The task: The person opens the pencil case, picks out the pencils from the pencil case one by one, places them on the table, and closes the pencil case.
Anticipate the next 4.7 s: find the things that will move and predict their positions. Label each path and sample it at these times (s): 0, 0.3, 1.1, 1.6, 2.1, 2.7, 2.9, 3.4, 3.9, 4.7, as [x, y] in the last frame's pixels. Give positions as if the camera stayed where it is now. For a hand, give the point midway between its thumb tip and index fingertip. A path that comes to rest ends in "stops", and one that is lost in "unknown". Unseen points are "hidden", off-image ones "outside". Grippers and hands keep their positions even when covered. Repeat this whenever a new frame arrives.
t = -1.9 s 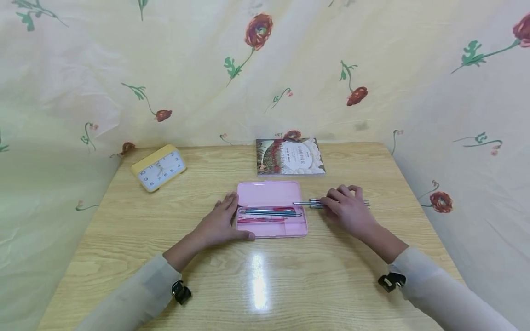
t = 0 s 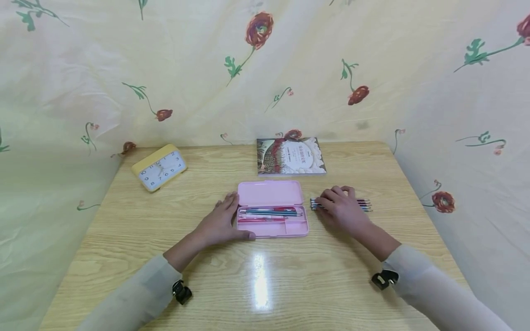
blue striped pencil: [270, 211] [270, 211] [270, 211] [270, 209] [269, 208] [284, 205] [302, 201] [332, 203] [341, 209] [341, 211]
right hand: [326, 206] [306, 211] [300, 211] [283, 209] [279, 209] [301, 205] [314, 202] [346, 205] [355, 210] [354, 212]

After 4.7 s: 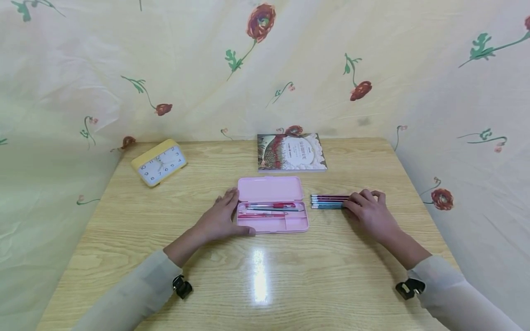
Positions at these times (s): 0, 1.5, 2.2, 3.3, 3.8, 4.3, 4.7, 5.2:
blue striped pencil: [275, 210] [275, 210] [274, 208] [271, 204] [271, 203] [275, 199] [294, 196] [332, 199]
right hand: [355, 209] [301, 211] [294, 208] [285, 203] [280, 203] [290, 200] [312, 197] [348, 203]

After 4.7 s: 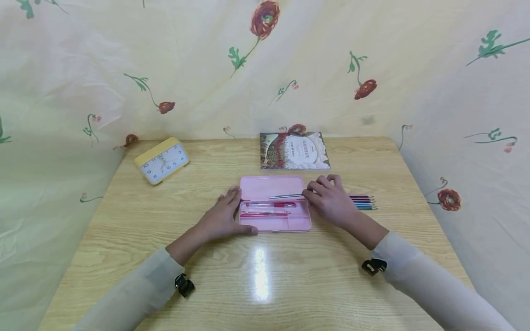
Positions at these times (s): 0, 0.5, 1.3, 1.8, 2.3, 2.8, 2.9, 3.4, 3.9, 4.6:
blue striped pencil: [297, 196] [335, 199] [344, 209] stops
right hand: [315, 197] [351, 203] [360, 212] [361, 212] [320, 209] [297, 219] [297, 218] [298, 182] [296, 185] [273, 211]

